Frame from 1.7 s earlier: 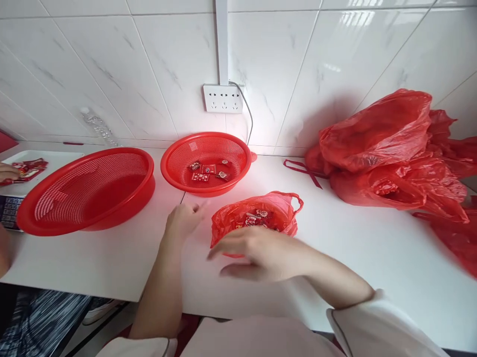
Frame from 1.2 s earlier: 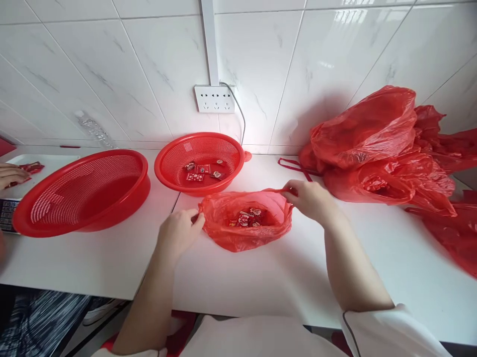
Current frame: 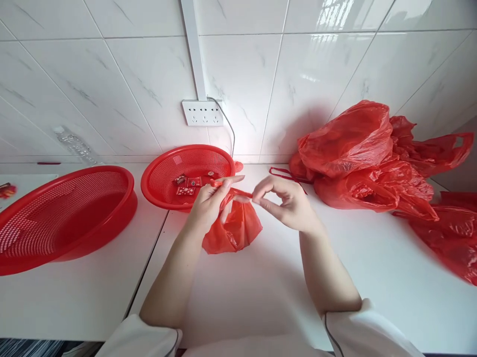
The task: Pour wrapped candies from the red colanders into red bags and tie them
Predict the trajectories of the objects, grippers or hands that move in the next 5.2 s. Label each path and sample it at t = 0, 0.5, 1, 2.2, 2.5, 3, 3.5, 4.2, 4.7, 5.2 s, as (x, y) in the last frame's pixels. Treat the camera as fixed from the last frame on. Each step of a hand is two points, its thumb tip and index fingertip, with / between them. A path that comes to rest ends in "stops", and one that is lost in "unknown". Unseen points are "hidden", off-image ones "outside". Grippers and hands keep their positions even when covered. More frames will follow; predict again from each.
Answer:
red plastic bag: (233, 224) (243, 225) (239, 241) (247, 229) (245, 232) (377, 243) (469, 223) hidden hidden hidden
red bag stuffed with bags: (347, 139) (347, 139) (347, 139) (347, 139) (347, 139) (347, 139) (347, 139) (308, 143) (263, 172) (267, 178)
left hand: (232, 182)/(243, 186) (234, 205)/(246, 196) (236, 201)/(248, 181) (208, 215)/(215, 214) (204, 218)/(213, 213) (212, 224)/(218, 225) (214, 225)/(220, 228) (217, 226)/(221, 230) (227, 225)/(231, 214) (275, 203)/(260, 189)
right hand: (258, 203)/(254, 206) (252, 189)/(243, 182) (249, 201)/(247, 194) (301, 186)/(298, 193) (246, 239)/(242, 210) (395, 237)/(387, 226) (471, 195)/outside (305, 164)/(299, 154) (294, 175)/(291, 164) (273, 196)/(273, 178)

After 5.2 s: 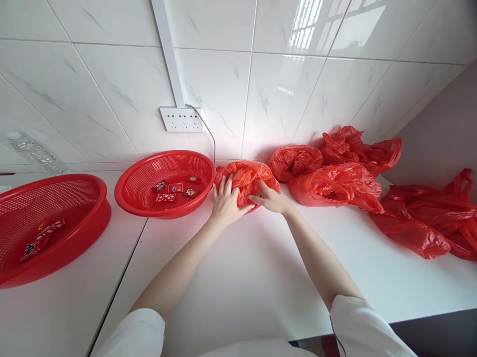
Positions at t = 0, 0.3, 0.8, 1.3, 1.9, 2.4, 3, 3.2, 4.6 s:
red bag stuffed with bags: (246, 181) (252, 176) (250, 170) (249, 172) (248, 179) stops
red plastic bag: hidden hidden (307, 166) (281, 186) (228, 249) (230, 242) (222, 237) (216, 232) (213, 243)
left hand: (253, 205)/(240, 193) (252, 194)/(248, 174) (248, 183)/(251, 165) unknown
right hand: (251, 198)/(252, 182) (260, 187)/(256, 185) (335, 162)/(331, 158) (303, 167)/(293, 173) (255, 213)/(252, 218) (241, 236)/(234, 238) (241, 249)/(232, 235) (237, 259)/(231, 240) (251, 242)/(243, 226)

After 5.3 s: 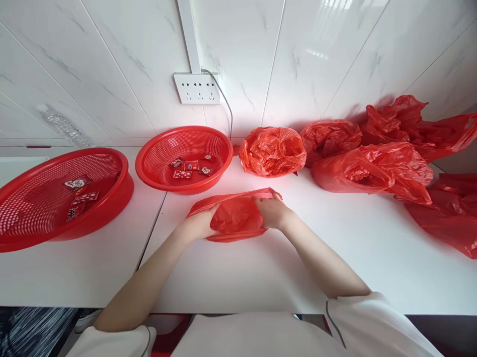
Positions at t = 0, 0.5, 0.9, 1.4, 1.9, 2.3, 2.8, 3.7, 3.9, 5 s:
red plastic bag: (234, 216) (231, 222) (227, 223) (219, 220) (219, 223) (219, 215) stops
red plastic colander: (184, 159) (184, 159) (184, 159) (184, 159) (192, 155) (191, 144) (211, 135) (185, 149) (187, 149) (194, 151)
right hand: (263, 224)/(254, 200) (249, 223)/(237, 208) (257, 225)/(242, 210) (241, 217)/(234, 210) (241, 209)/(234, 206) (237, 184)/(231, 182) (227, 191)/(222, 186) (249, 189)/(243, 189) (246, 189)/(237, 187) unknown

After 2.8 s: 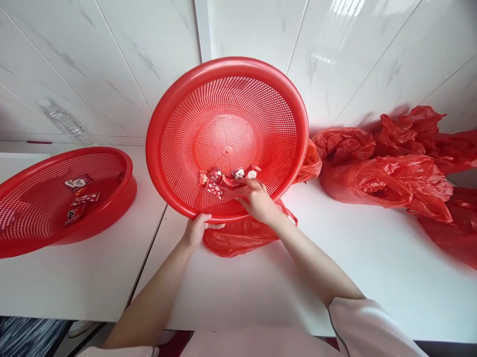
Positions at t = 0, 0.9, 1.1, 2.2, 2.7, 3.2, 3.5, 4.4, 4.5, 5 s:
red plastic bag: (242, 235) (242, 235) (242, 235) (242, 235) (242, 235) (242, 235) (242, 235) (233, 225) (234, 224) (235, 231)
red plastic colander: (227, 140) (197, 153) (200, 153) (205, 156) (205, 156) (206, 155) (209, 158) (201, 143) (204, 148) (209, 150)
left hand: (213, 213)/(217, 203) (199, 206)/(204, 203) (198, 205)/(203, 202) (201, 205)/(208, 203) (200, 206)/(207, 201) (197, 204)/(207, 209) (201, 207)/(209, 203) (204, 204)/(205, 192) (203, 204)/(206, 196) (205, 206)/(209, 199)
right hand: (237, 197)/(232, 192) (265, 199)/(256, 198) (260, 198)/(250, 195) unknown

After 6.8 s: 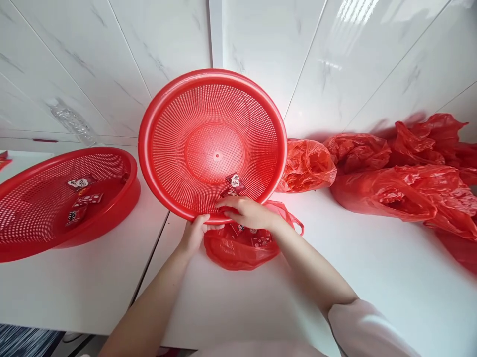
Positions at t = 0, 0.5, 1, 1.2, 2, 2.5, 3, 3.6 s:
red plastic colander: (212, 147) (207, 145) (224, 149) (211, 145) (204, 144) (241, 147) (228, 149) (208, 149)
red candy packet with white label: (236, 182) (236, 182) (236, 182) (236, 182) (236, 182) (243, 193) (241, 200) (264, 245)
red candy packet with white label: (228, 192) (228, 192) (234, 200) (242, 193) hidden hidden hidden hidden
small orange-red candy: (222, 209) (250, 215) hidden hidden hidden hidden hidden hidden
left hand: (211, 213)/(213, 198) (207, 211)/(208, 196) (214, 217)/(219, 209) (209, 213)/(211, 205) (206, 210)/(208, 201) (219, 223)/(226, 230) (212, 217)/(220, 213) (194, 206)/(200, 199)
right hand: (225, 214)/(213, 210) (247, 204)/(239, 202) (234, 204)/(225, 199) (242, 187)/(234, 178) (251, 203)/(241, 198) (237, 199)/(243, 187) (241, 194)/(231, 195) (255, 204)/(246, 186)

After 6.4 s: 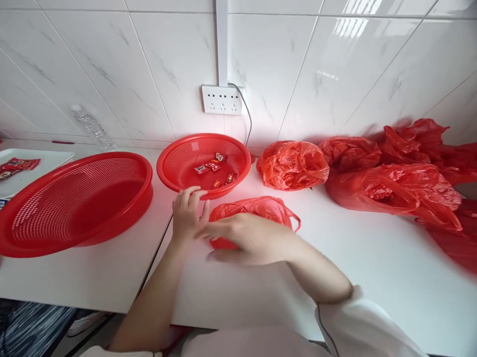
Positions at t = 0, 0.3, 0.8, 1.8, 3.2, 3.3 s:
red plastic bag: (253, 213) (253, 213) (269, 214) (253, 206) (251, 210) (247, 209)
left hand: (209, 203)/(208, 197) (221, 222)/(207, 222) (211, 200)/(210, 200) (226, 179)/(230, 174) (248, 174)/(252, 196) (246, 171)/(253, 186)

